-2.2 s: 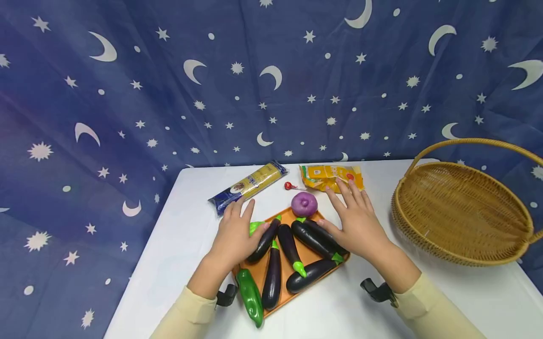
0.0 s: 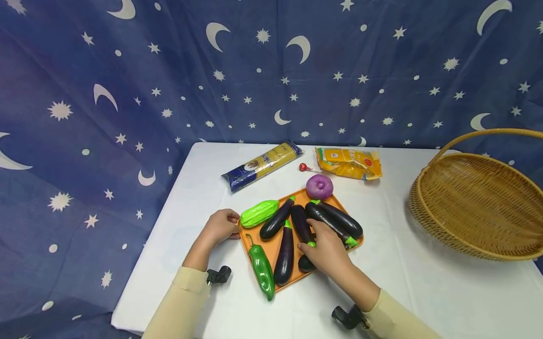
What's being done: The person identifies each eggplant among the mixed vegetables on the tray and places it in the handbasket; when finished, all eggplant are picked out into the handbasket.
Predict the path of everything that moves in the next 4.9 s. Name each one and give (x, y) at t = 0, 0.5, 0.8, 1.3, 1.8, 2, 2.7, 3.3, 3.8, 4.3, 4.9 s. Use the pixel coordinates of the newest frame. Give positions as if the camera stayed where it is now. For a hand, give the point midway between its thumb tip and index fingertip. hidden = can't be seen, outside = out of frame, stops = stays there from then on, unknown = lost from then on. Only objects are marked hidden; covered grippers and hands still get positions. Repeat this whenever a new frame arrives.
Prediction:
dark purple eggplant: (301, 225) (303, 224) (305, 224) (313, 217) (336, 207) (347, 205) (428, 190) (476, 198) (486, 203) (479, 208) (471, 217)
right hand: (302, 232) (306, 229) (309, 229) (320, 223) (345, 214) (355, 212) (428, 200) (475, 207) (484, 212) (477, 214) (467, 222)

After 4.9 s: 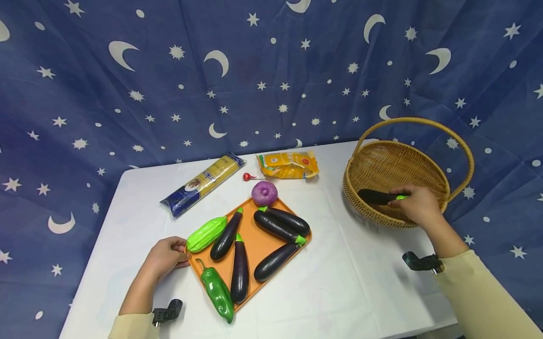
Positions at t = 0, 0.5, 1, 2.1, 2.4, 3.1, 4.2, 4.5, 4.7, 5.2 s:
dark purple eggplant: (380, 198) (385, 202) (388, 210) stops
dark purple eggplant: (288, 219) (288, 219) (288, 219) (288, 219) (288, 219) (288, 219) (288, 217) (287, 218) (288, 216) (288, 203)
right hand: (388, 199) (394, 206) (390, 194) (335, 191) (319, 203) (299, 219) (292, 222) (294, 221) (295, 219) (298, 208)

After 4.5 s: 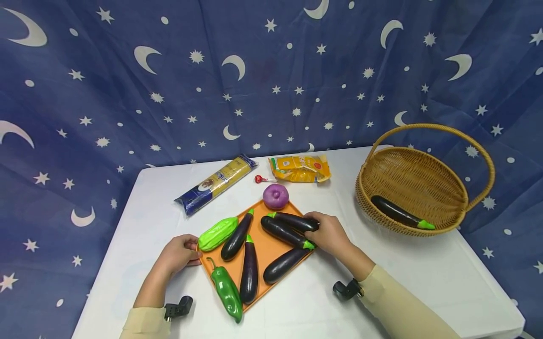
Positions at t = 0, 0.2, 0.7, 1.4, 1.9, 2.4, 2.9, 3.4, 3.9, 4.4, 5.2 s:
dark purple eggplant: (298, 221) (299, 219) (300, 206) (318, 188) (334, 179) (346, 175) (363, 173) (379, 173) (398, 178) (408, 183) (410, 195)
right hand: (304, 225) (306, 223) (309, 212) (327, 195) (342, 187) (355, 183) (369, 182) (385, 182) (402, 186) (412, 191) (414, 200)

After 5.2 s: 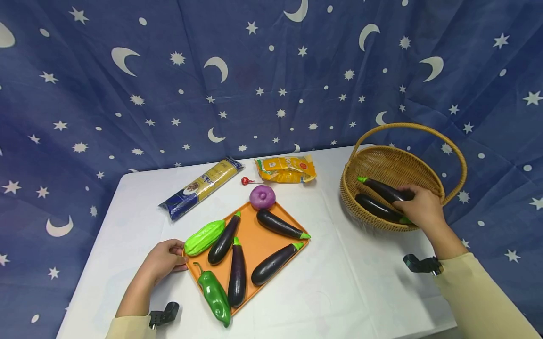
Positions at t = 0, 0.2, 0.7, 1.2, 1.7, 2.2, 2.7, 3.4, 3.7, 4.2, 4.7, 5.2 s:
dark purple eggplant: (388, 191) (387, 192) (388, 198) (389, 196) (388, 202) stops
right hand: (396, 197) (397, 197) (396, 202) (398, 196) (390, 181) (377, 173) (362, 173) (339, 173) (327, 176) (300, 185) (287, 192) (278, 202)

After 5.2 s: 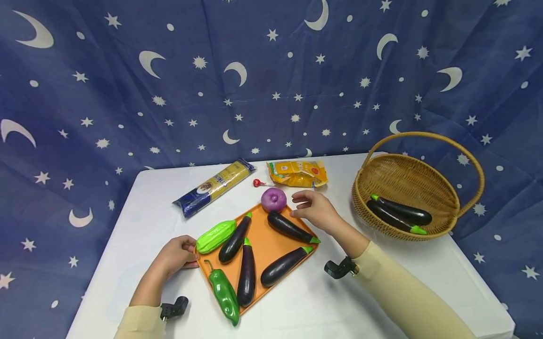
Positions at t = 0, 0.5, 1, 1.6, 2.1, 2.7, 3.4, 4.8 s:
dark purple eggplant: (290, 228) (289, 228) (289, 227) (287, 227) (287, 227) (288, 220) (289, 209) (300, 187)
right hand: (290, 205) (285, 215) (283, 217) (281, 221) (280, 224) (282, 217) (286, 208) (297, 185)

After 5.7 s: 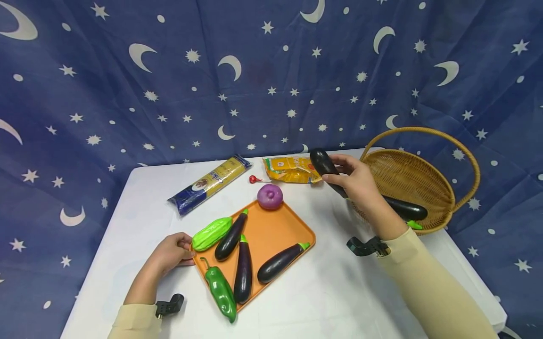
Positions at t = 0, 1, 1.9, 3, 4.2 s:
dark purple eggplant: (328, 171) (367, 172) (394, 185) (396, 198) (397, 204)
right hand: (324, 168) (363, 166) (389, 179) (393, 194) (387, 178)

